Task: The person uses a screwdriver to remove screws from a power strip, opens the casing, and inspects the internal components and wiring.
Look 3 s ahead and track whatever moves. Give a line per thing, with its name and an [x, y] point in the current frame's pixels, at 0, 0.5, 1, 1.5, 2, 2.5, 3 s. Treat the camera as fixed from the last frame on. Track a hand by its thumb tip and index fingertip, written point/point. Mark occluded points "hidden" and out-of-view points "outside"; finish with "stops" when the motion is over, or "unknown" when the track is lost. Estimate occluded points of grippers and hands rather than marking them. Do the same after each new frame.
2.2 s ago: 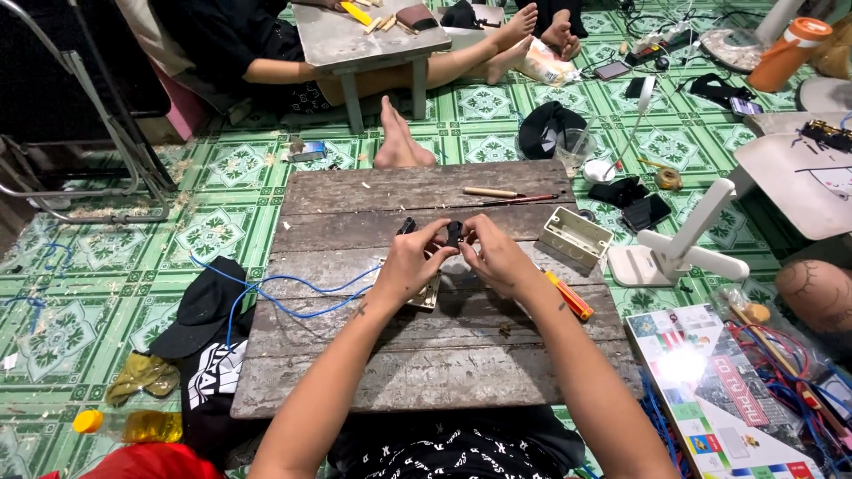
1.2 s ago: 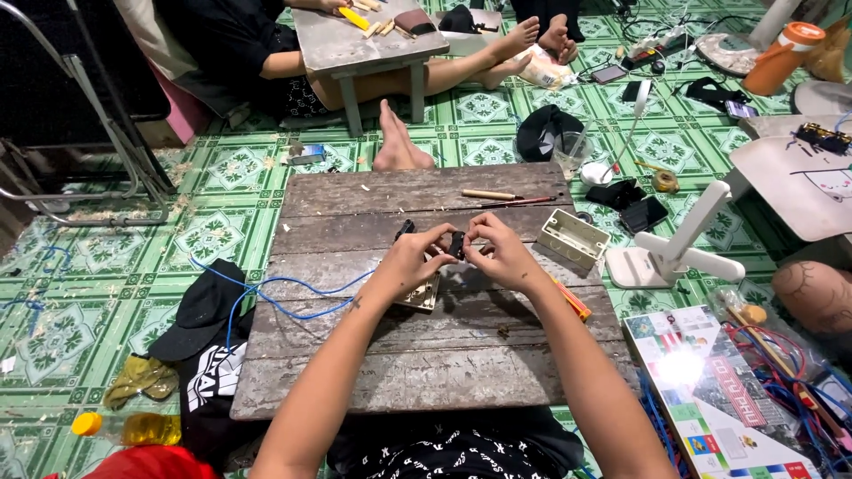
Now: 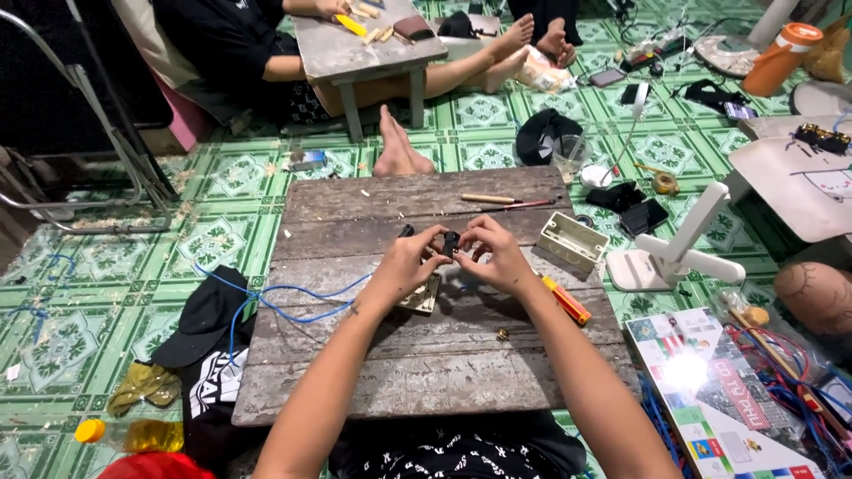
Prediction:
right hand: [455, 257]/[459, 247] [459, 257]/[460, 251] [459, 257]/[463, 238] [462, 253]/[457, 225] [484, 226]/[477, 221] [505, 250]/[504, 234] [501, 218]/[495, 203]

